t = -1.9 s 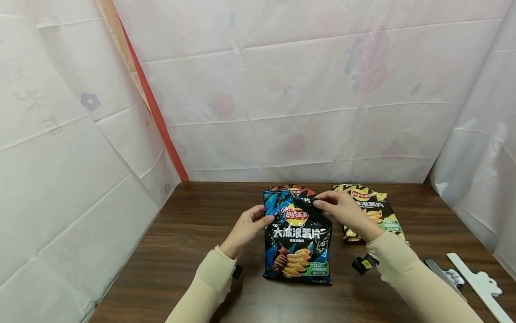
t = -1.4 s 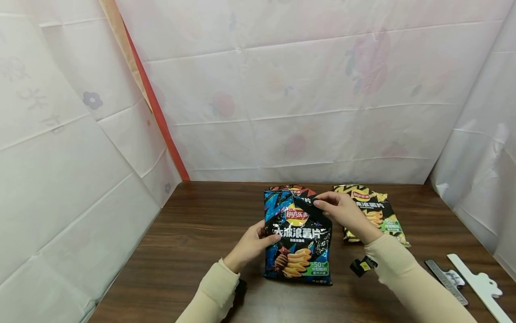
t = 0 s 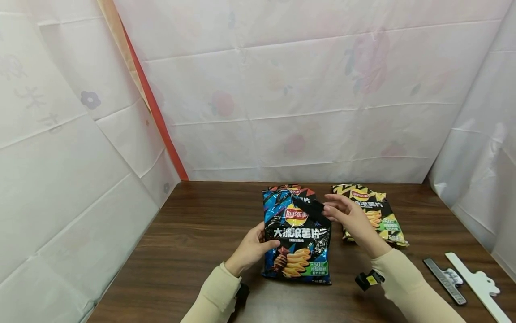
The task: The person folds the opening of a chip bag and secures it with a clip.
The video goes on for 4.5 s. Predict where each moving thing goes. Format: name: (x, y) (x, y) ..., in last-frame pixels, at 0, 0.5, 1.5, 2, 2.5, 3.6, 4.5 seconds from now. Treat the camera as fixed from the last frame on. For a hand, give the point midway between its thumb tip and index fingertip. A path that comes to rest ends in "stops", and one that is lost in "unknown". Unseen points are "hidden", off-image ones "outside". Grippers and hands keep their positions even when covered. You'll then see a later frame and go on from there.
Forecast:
blue chip bag: (297, 239) (297, 238) (292, 236) (282, 234) (270, 233) (255, 232) (241, 227)
black bag clip: (312, 209) (312, 209) (308, 208) (298, 206) (285, 205) (267, 203) (255, 198)
left hand: (274, 231) (274, 231) (269, 229) (259, 228) (248, 227) (230, 231) (214, 225)
right hand: (319, 201) (317, 220) (308, 232) (298, 230) (286, 229) (269, 224) (257, 223)

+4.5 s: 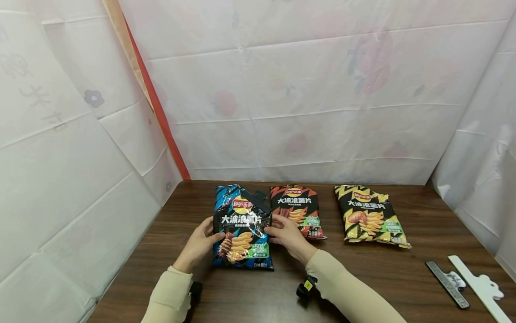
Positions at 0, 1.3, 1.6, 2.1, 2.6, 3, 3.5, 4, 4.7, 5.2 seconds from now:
blue chip bag: (242, 227) (232, 216) (233, 214) stops
black bag clip: (256, 198) (246, 191) (245, 190) (246, 188) (248, 189) (248, 190) (249, 191) stops
left hand: (215, 225) (204, 213) (203, 211) (205, 206) (207, 202) (207, 201) (208, 200) (205, 199) (206, 197) (212, 193)
right hand: (258, 223) (249, 209) (249, 207) (248, 207) (249, 206) (250, 208) (249, 209) (248, 209) (247, 211) (256, 204)

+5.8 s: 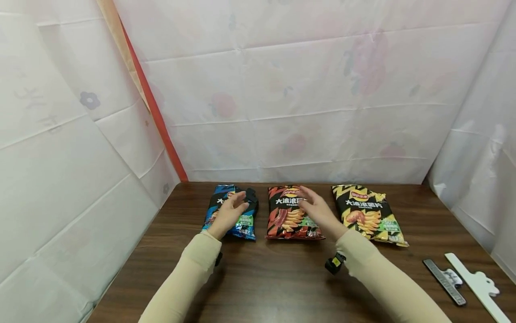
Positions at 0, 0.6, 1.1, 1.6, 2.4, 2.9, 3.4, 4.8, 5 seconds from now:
red chip bag: (293, 212) (293, 212) (293, 212) (293, 211) (293, 212) (294, 212) (295, 216) (295, 224) (295, 224)
left hand: (240, 198) (262, 206) (265, 207) (264, 208) (264, 208) (265, 209) (267, 210) (268, 216) (268, 217)
right hand: (293, 193) (312, 196) (311, 202) (309, 205) (309, 205) (311, 203) (312, 204) (310, 210) (309, 211)

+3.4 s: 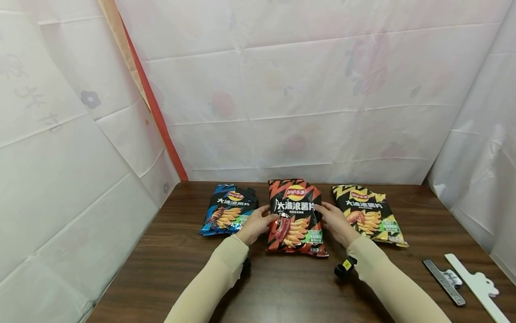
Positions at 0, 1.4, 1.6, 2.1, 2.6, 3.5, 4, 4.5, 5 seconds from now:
red chip bag: (295, 216) (295, 224) (295, 224) (294, 229) (293, 232) stops
left hand: (268, 210) (268, 216) (268, 217) (267, 223) (266, 225) (267, 227) (266, 226) (262, 217) (259, 201)
right hand: (312, 204) (310, 210) (310, 212) (309, 216) (312, 211) stops

